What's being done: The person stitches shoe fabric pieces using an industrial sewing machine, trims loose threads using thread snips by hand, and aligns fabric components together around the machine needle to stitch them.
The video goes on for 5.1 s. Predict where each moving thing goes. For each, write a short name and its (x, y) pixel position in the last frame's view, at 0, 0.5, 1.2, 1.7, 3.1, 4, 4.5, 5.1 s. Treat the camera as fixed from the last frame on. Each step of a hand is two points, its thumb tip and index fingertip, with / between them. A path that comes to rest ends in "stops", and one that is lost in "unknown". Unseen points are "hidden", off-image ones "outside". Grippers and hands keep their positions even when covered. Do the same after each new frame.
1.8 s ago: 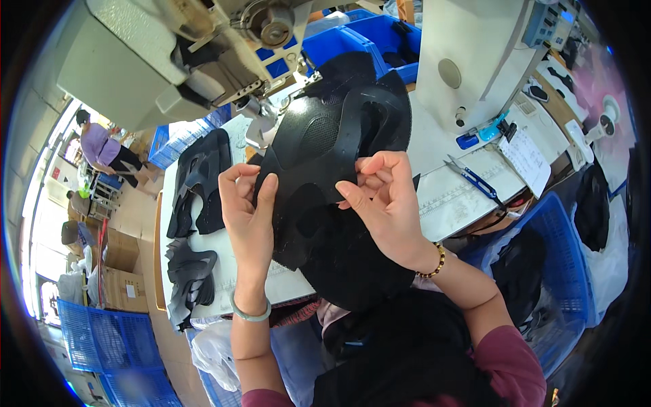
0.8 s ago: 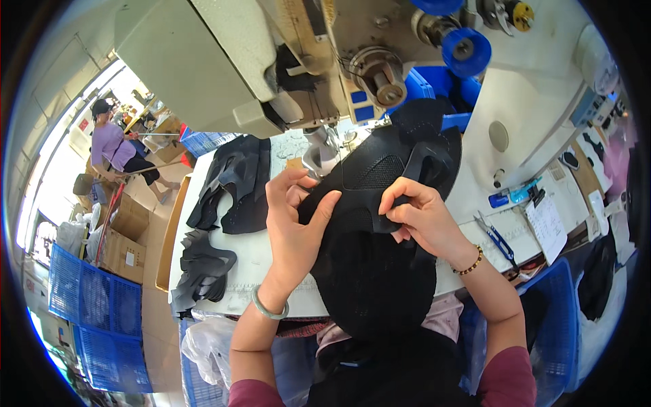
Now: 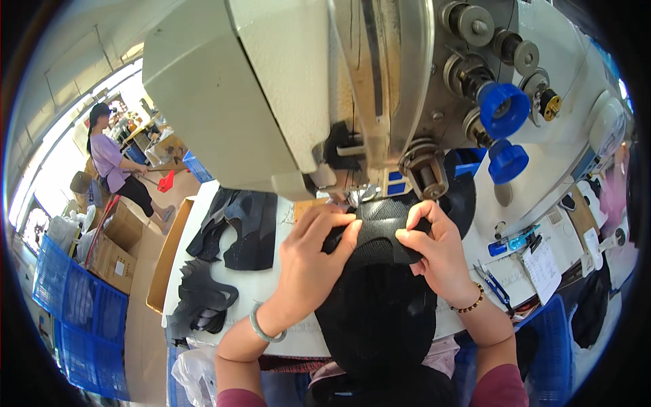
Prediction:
black mesh shoe upper with glossy overlay: (389, 219) (382, 220) (381, 221) (378, 220) (377, 249) (385, 248) (374, 251) (374, 257)
left hand: (354, 228)/(347, 216) (355, 232)/(350, 221) (354, 234)/(352, 224) (347, 229)/(343, 216) (372, 287)/(376, 279) (409, 282)/(400, 286) (342, 258)/(324, 272) (338, 242)/(328, 270)
right hand: (400, 234)/(411, 226) (396, 234)/(410, 226) (395, 235)/(409, 224) (394, 222)/(408, 214) (424, 266)/(429, 255) (416, 272)/(404, 248) (414, 268)/(405, 252) (414, 278)/(406, 262)

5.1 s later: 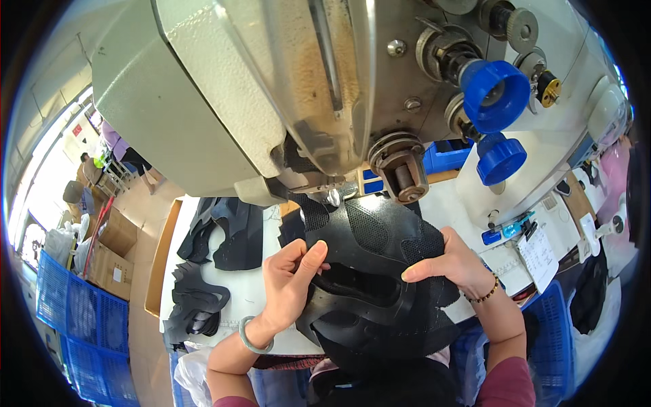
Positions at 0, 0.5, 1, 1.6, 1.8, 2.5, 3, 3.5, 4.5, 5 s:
black mesh shoe upper with glossy overlay: (361, 256) (358, 249) (362, 240) (360, 237) (358, 234) (350, 229) (350, 233) (353, 231) (358, 239) (359, 238)
left hand: (322, 243)/(315, 272) (314, 224)/(307, 255) (313, 213)/(304, 237) (336, 272)/(337, 231) (333, 267)/(334, 227) (309, 253)/(327, 222) (316, 241)/(328, 219) (325, 242)/(329, 218) (312, 254)/(328, 226) (328, 251)/(335, 220)
right hand: (404, 277)/(395, 260) (398, 266)/(388, 245) (385, 257)/(377, 241) (350, 255)/(345, 247) (341, 249)/(336, 240) (343, 236)/(338, 233) (356, 238)/(355, 254) (367, 224)/(369, 243) (325, 284)/(323, 279) (347, 267)/(339, 265)

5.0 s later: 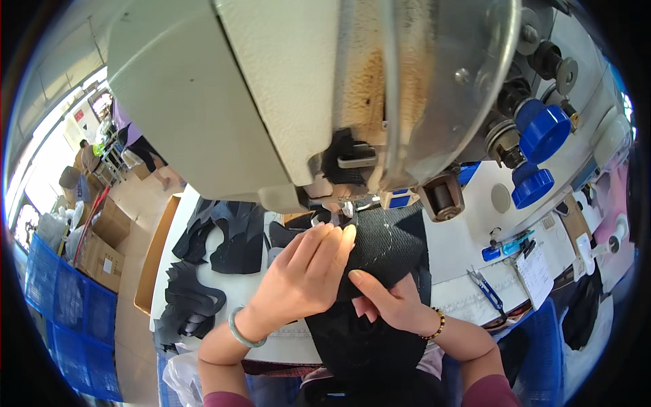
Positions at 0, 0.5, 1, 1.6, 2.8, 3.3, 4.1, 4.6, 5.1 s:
black mesh shoe upper with glossy overlay: (368, 249) (353, 249) (344, 253) (345, 254) (362, 249) (350, 259) (354, 255) (354, 250) (361, 252)
left hand: (335, 261)/(346, 231) (323, 256)/(337, 235) (309, 250)/(336, 233) (314, 249)/(335, 230) (344, 263)/(348, 228) (319, 270)/(348, 245) (331, 287)/(350, 280) (337, 276)/(357, 269) (332, 254)/(351, 244)
right hand: (354, 278)/(346, 276) (362, 259)/(357, 284) (349, 267)/(348, 297) (333, 284)/(339, 311) (378, 242)/(363, 244) (385, 225)/(373, 232) (407, 255)/(426, 270) (407, 235)/(428, 252) (403, 218)/(418, 235)

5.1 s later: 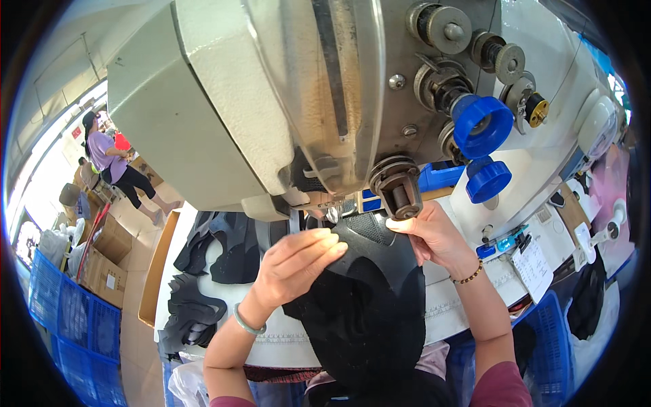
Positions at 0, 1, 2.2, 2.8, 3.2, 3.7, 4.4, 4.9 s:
black mesh shoe upper with glossy overlay: (351, 254) (345, 251) (354, 229) (355, 226) (359, 224) (361, 229) (365, 225) (363, 223)
left hand: (324, 258)/(341, 247) (318, 251)/(324, 234) (339, 253)/(350, 236) (345, 243)/(345, 233) (344, 245)/(343, 231) (333, 241)/(337, 230) (325, 231)/(320, 220) (311, 223)/(311, 219)
right hand: (390, 220)/(406, 236) (379, 239)/(386, 259) (389, 219)/(388, 210) (400, 212)/(395, 196) (410, 223)/(403, 214) (391, 260)/(405, 264) (387, 253)/(380, 238) (390, 260)/(380, 246)

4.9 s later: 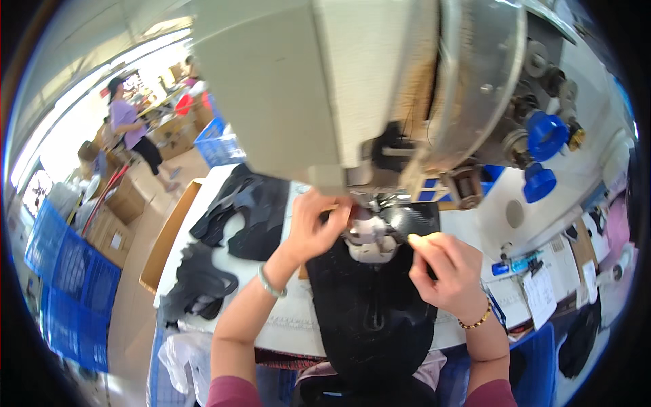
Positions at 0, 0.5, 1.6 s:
flat black fabric shoe upper with center slot: (372, 300) (372, 300) (357, 293)
left hand: (346, 210)/(346, 207) (258, 94)/(261, 96) (276, 267)/(280, 255)
right hand: (419, 258)/(414, 242) (451, 206)/(448, 191) (350, 283)/(357, 281)

